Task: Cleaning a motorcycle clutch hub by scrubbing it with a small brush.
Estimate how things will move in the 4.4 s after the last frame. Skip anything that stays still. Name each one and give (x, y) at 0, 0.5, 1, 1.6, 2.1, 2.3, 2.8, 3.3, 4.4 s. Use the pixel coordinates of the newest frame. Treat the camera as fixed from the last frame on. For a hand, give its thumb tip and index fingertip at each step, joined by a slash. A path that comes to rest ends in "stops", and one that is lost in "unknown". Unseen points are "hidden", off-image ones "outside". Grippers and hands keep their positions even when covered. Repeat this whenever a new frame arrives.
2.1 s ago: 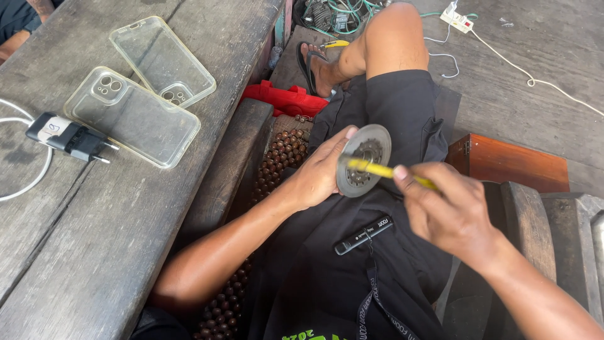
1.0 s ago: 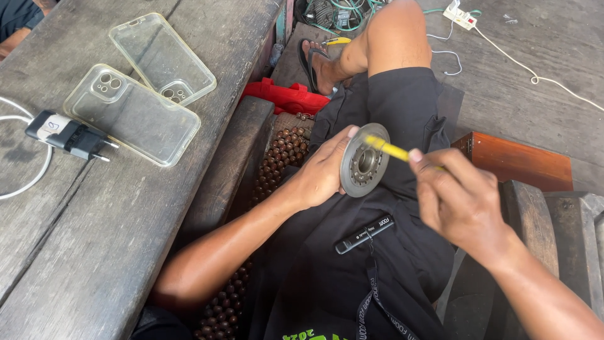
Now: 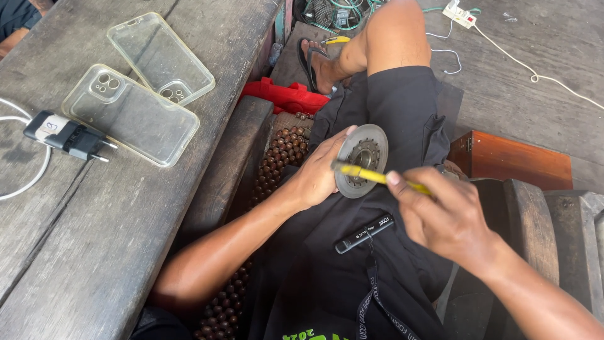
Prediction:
small yellow-handled brush: (377, 177) (376, 178) (385, 171) (404, 144) (399, 148) (372, 183) (378, 176) (388, 166) (392, 164)
left hand: (350, 151)/(357, 128) (348, 127)/(351, 158) (351, 129)/(352, 159) (356, 130)/(356, 159) (351, 128)/(373, 147) (348, 129)/(350, 158) (355, 130)/(352, 155) (354, 134)/(367, 154) (356, 135)/(376, 146)
right hand: (402, 184)/(393, 175) (404, 184)/(394, 177) (405, 178)/(401, 170) (436, 156)/(424, 150) (432, 162)/(418, 153) (403, 187)/(388, 179) (408, 182)/(395, 173) (412, 174)/(403, 164) (413, 176)/(413, 167)

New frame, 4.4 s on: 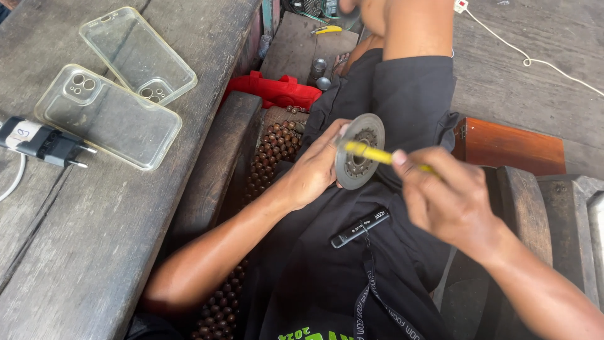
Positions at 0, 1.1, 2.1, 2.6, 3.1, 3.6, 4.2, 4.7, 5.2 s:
round metal clutch hub: (360, 151) (354, 153) (350, 143) (354, 148) (357, 151) (355, 145) (355, 146) (350, 144) (351, 143)
small yellow-handled brush: (382, 157) (391, 142) (379, 147) (378, 154) (393, 134) (387, 137) (397, 125) (386, 136) (396, 125)
left hand: (344, 129)/(366, 139) (344, 113)/(369, 117) (338, 119)/(360, 119) (339, 122)/(360, 122) (341, 119)/(369, 122) (339, 118)/(365, 124) (344, 122)/(359, 130) (344, 124)/(363, 111) (343, 123)/(354, 127)
right hand: (403, 168)/(403, 160) (414, 157)/(403, 155) (407, 159)/(391, 157) (402, 164)/(388, 164) (417, 147)/(405, 147) (410, 155)/(405, 149) (427, 140)/(414, 132) (414, 146)/(404, 139) (426, 139)/(413, 132)

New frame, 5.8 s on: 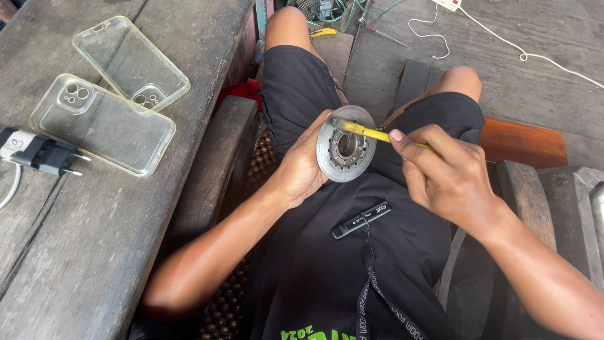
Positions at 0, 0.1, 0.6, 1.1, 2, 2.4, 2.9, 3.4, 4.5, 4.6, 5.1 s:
small yellow-handled brush: (378, 135) (390, 124) (385, 127) (382, 133) (387, 128) (379, 134) (392, 122) (384, 131) (381, 136) (388, 129) (392, 124)
left hand: (338, 123)/(357, 121) (336, 122)/(348, 126) (333, 121)/(350, 121) (333, 120)/(352, 114) (331, 121)/(351, 111) (327, 119)/(350, 108) (326, 121)/(347, 106) (329, 119)/(357, 113) (326, 119)/(356, 112) (327, 120)/(354, 110) (327, 119)/(351, 116)
right hand: (405, 146)/(398, 139) (421, 137)/(407, 129) (412, 141)/(403, 136) (411, 144)/(399, 138) (413, 139)/(405, 137) (409, 144)/(397, 137) (423, 135)/(408, 127) (412, 142)/(404, 138) (413, 144)/(397, 138) (415, 138)/(406, 135) (425, 135)/(411, 129)

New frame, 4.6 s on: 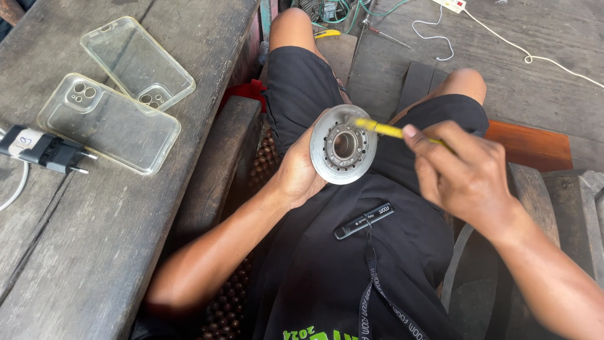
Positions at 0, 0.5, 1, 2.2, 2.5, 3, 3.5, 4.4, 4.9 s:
small yellow-handled brush: (392, 130) (396, 125) (392, 133) (399, 125) (405, 119) (389, 135) (404, 120) (388, 136) (403, 120)
right hand: (419, 139)/(410, 136) (429, 137)/(415, 131) (420, 141)/(411, 138) (430, 135)/(417, 132) (442, 131)/(422, 126) (422, 142)/(409, 141) (443, 131)/(421, 128) (422, 143)/(408, 142) (442, 131)/(421, 128)

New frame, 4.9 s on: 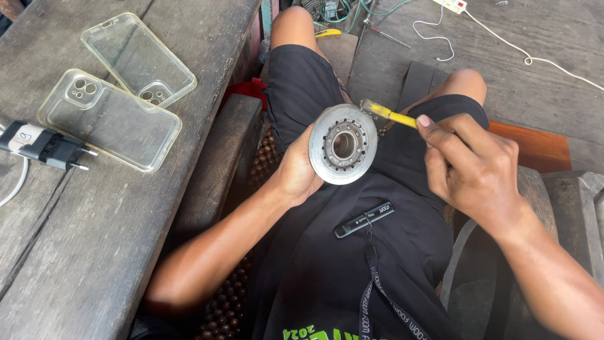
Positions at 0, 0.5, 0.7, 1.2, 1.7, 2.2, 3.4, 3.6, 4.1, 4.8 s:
small yellow-handled brush: (405, 120) (397, 128) (402, 123) (393, 133) (398, 127) (400, 127) (388, 137) (401, 125) (390, 137) (396, 139)
right hand: (443, 132)/(423, 128) (432, 139)/(415, 135) (438, 133)/(420, 130) (418, 141)/(412, 142) (429, 136)/(416, 133) (431, 138)/(418, 134) (421, 146)/(407, 142) (433, 136)/(418, 132) (424, 144)/(411, 144) (417, 141)/(419, 147)

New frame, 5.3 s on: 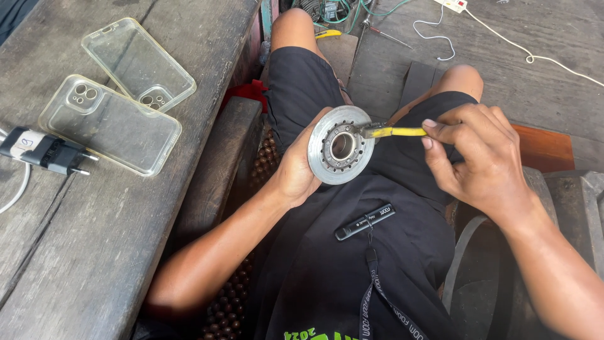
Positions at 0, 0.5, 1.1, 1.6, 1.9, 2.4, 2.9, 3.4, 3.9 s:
small yellow-handled brush: (410, 131) (397, 149) (406, 141) (405, 141) (399, 149) (409, 139) (402, 146) (410, 138) (403, 145)
left hand: (329, 121)/(357, 116) (332, 123)/(354, 126) (330, 123)/(351, 123) (330, 124)/(349, 127) (329, 123)/(345, 130) (328, 122)/(351, 124) (331, 124)/(345, 132) (330, 124)/(348, 129) (332, 125)/(346, 133)
right hand: (428, 131)/(435, 135) (409, 152)/(422, 153) (418, 142)/(431, 145) (417, 142)/(433, 147) (412, 148)/(424, 154) (423, 140)/(435, 144) (414, 147)/(426, 153) (424, 139)/(438, 143) (415, 145)/(428, 152)

